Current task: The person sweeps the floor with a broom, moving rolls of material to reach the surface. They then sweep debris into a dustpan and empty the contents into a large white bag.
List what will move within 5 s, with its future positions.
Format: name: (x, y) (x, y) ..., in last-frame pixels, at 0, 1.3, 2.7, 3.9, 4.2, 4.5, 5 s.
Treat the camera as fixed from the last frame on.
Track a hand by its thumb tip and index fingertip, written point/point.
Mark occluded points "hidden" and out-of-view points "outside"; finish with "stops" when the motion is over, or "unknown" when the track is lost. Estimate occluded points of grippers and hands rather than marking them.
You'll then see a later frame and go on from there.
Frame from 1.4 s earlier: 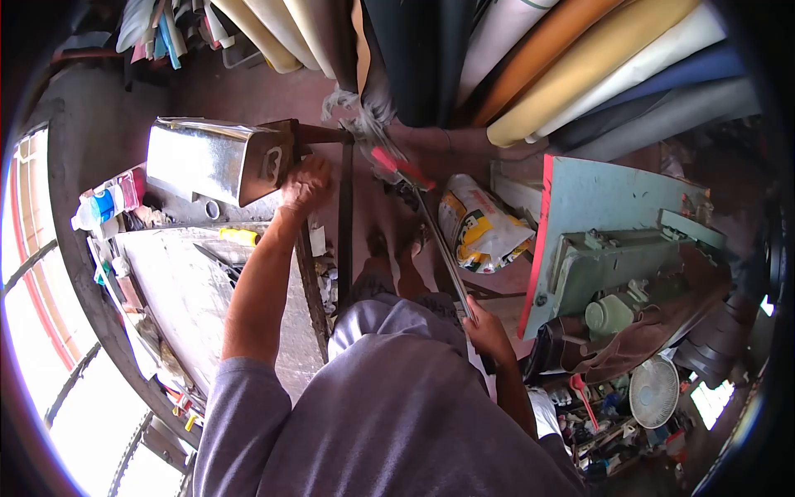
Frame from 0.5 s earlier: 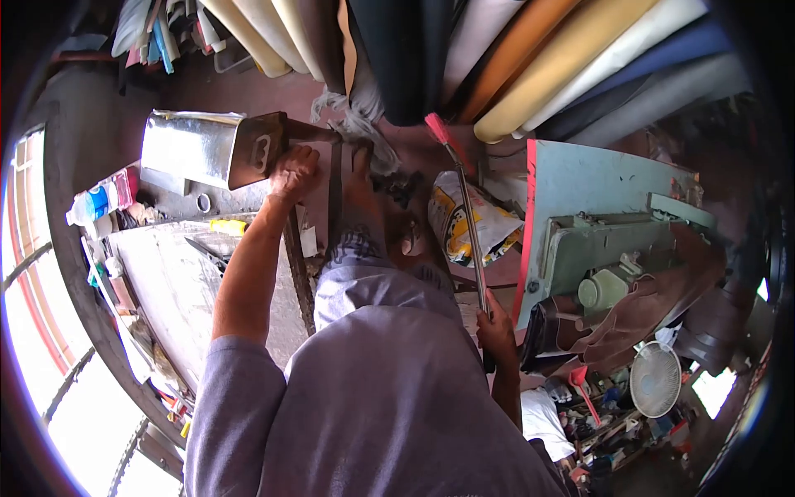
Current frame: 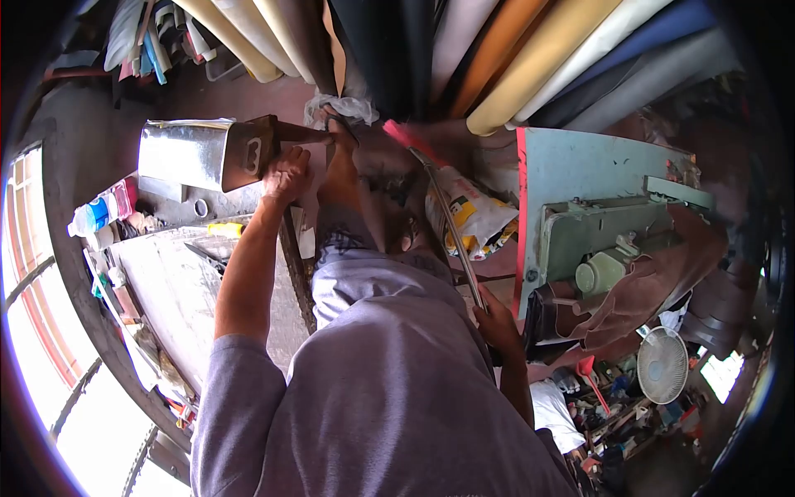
red broom with metal handle: (441, 199) (402, 236) (401, 316) (392, 325) (413, 354) (424, 365) (409, 339)
left hand: (307, 166)/(305, 161) (334, 199)/(341, 186) (333, 421)/(332, 415) (348, 409)/(339, 405) (351, 410)/(341, 407) (352, 409)/(342, 406) (342, 408)/(340, 403)
right hand: (477, 310)/(482, 286) (437, 303)/(435, 284) (419, 349)/(417, 351) (413, 357)/(412, 341) (443, 390)/(443, 374) (453, 402)/(453, 386) (439, 389)/(441, 376)

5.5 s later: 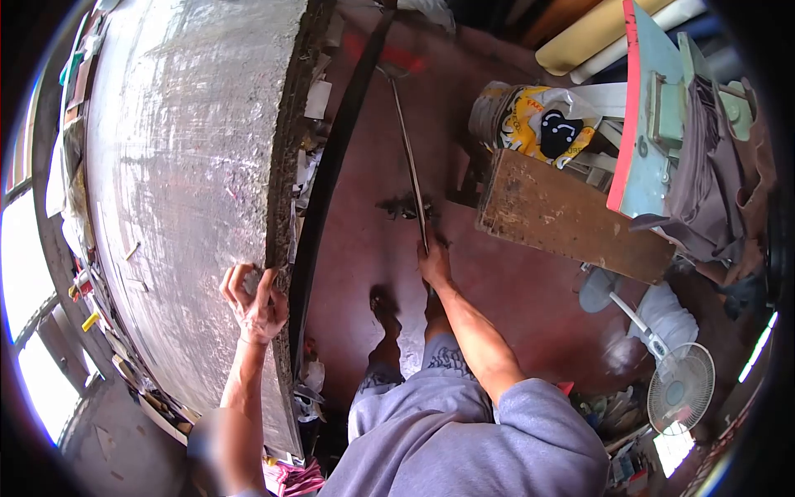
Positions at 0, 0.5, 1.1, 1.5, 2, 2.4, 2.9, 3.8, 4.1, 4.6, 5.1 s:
red broom with metal handle: (405, 137) (396, 122) (381, 89) (390, 77) (383, 77) (393, 96) (406, 142) (391, 108) (416, 120) (360, 116) (350, 103)
right hand: (420, 242)/(427, 222) (412, 201)/(419, 183) (390, 133)/(394, 115) (407, 138)/(407, 116) (398, 133)/(396, 110) (415, 186)/(414, 159) (434, 268)/(437, 243) (396, 195)/(401, 170) (400, 234)/(415, 212) (341, 199)/(359, 175) (328, 180)/(350, 155)

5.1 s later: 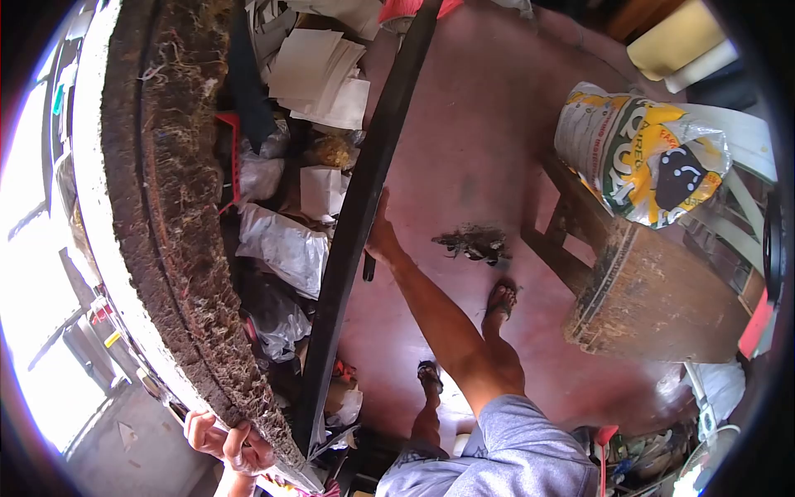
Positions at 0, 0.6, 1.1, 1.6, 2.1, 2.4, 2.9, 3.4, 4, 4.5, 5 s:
red broom with metal handle: (389, 112) (436, 157) (454, 337) (427, 370) (471, 414) (488, 391) (464, 412) (494, 345) (476, 467) (639, 382) (570, 425)
left hand: (249, 431)/(239, 424) (246, 430)/(241, 418) (246, 442)/(239, 439) (247, 447)/(241, 452) (246, 449)/(238, 451) (246, 449)/(237, 451) (247, 451)/(235, 451) (247, 452)/(239, 453) (242, 404)/(235, 404) (276, 426)/(253, 438) (282, 441)/(264, 454)
right hand: (360, 226)/(391, 189) (447, 278)/(467, 247) (472, 449)/(494, 426) (463, 445)/(478, 427) outside/(510, 483) (507, 471)/(518, 455) (461, 481)/(478, 466) (478, 410)/(497, 383) outside (612, 409)/(623, 397) (529, 479)/(546, 467)

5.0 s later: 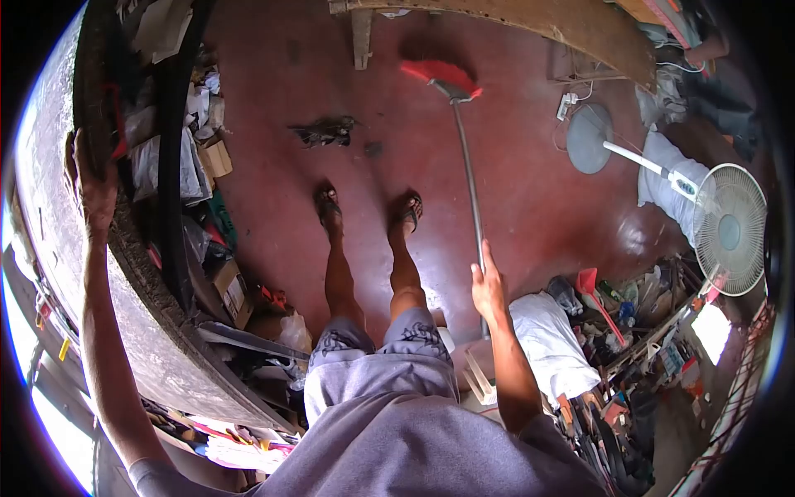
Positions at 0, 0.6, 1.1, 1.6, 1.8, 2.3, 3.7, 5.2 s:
red broom with metal handle: (467, 155) (434, 156) (433, 92) (438, 231) (390, 197) (320, 165) (328, 157) (457, 312)
left hand: (101, 152)/(82, 127) (100, 156)/(79, 128) (104, 151)/(81, 128) (102, 153)/(78, 130) (101, 156)/(75, 131) (101, 160)/(72, 134) (98, 208)/(69, 185) (346, 382)/(337, 365)
right hand: (474, 262)/(486, 236) (460, 271)/(467, 241) (462, 192)/(466, 161) (453, 356)/(465, 330) (443, 341)/(451, 306) (411, 236)/(390, 208) (386, 249)/(387, 219) (504, 393)/(506, 377)

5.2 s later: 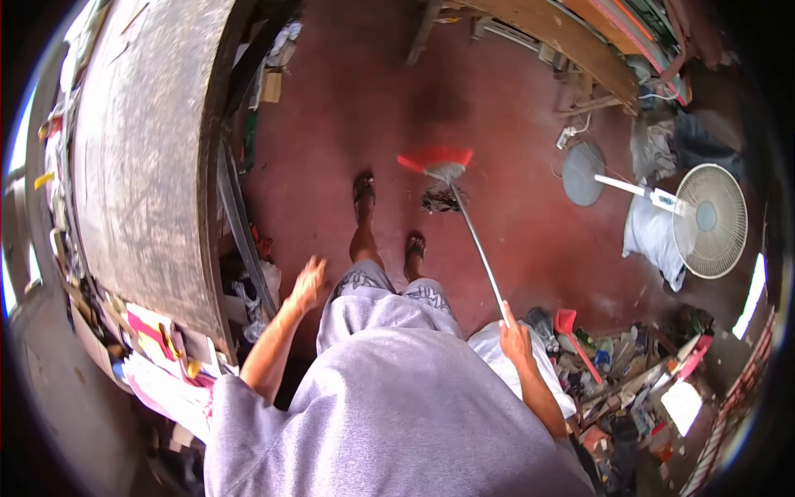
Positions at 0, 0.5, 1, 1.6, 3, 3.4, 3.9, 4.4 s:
red broom with metal handle: (465, 214) (423, 226) (379, 274) (333, 309) (361, 345) (446, 324) (349, 288) (479, 256)
left hand: (326, 285)/(325, 259) (337, 375)/(330, 367) (338, 385)/(333, 377) (335, 411)/(332, 405) (410, 423)/(408, 420) (372, 410)/(369, 405) (376, 402)/(370, 397) (384, 380)/(381, 372)
right hand: (503, 323)/(507, 302) (471, 272)/(465, 254) (443, 329)/(439, 312) (397, 337)/(385, 323) (417, 343)/(402, 337) (509, 350)/(499, 339) (412, 288)/(398, 282) (527, 295)/(517, 282)

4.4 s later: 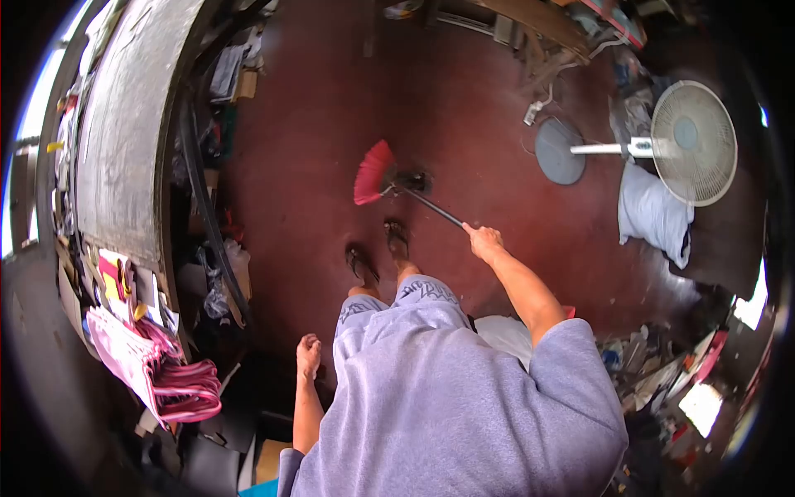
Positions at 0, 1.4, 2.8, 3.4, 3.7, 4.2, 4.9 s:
red broom with metal handle: (412, 194) (527, 273) (567, 330) (593, 350) (602, 355) (606, 348) (625, 344)
red long-handled dustpan: (568, 312) (568, 312) (568, 312) (628, 360) (618, 358) (629, 363) (651, 305)
left hand: (317, 343)/(316, 336) (386, 269)/(387, 267) (630, 268)/(627, 265) (621, 377)/(622, 379) (608, 380)/(607, 385) (627, 368)/(627, 367) (662, 290)/(666, 284)
right hand: (477, 237)/(464, 224) (524, 320)/(522, 322) (549, 337)/(549, 337) (591, 370)/(584, 367) (602, 375)/(595, 373) (604, 376)/(596, 372) (605, 358)/(605, 357)

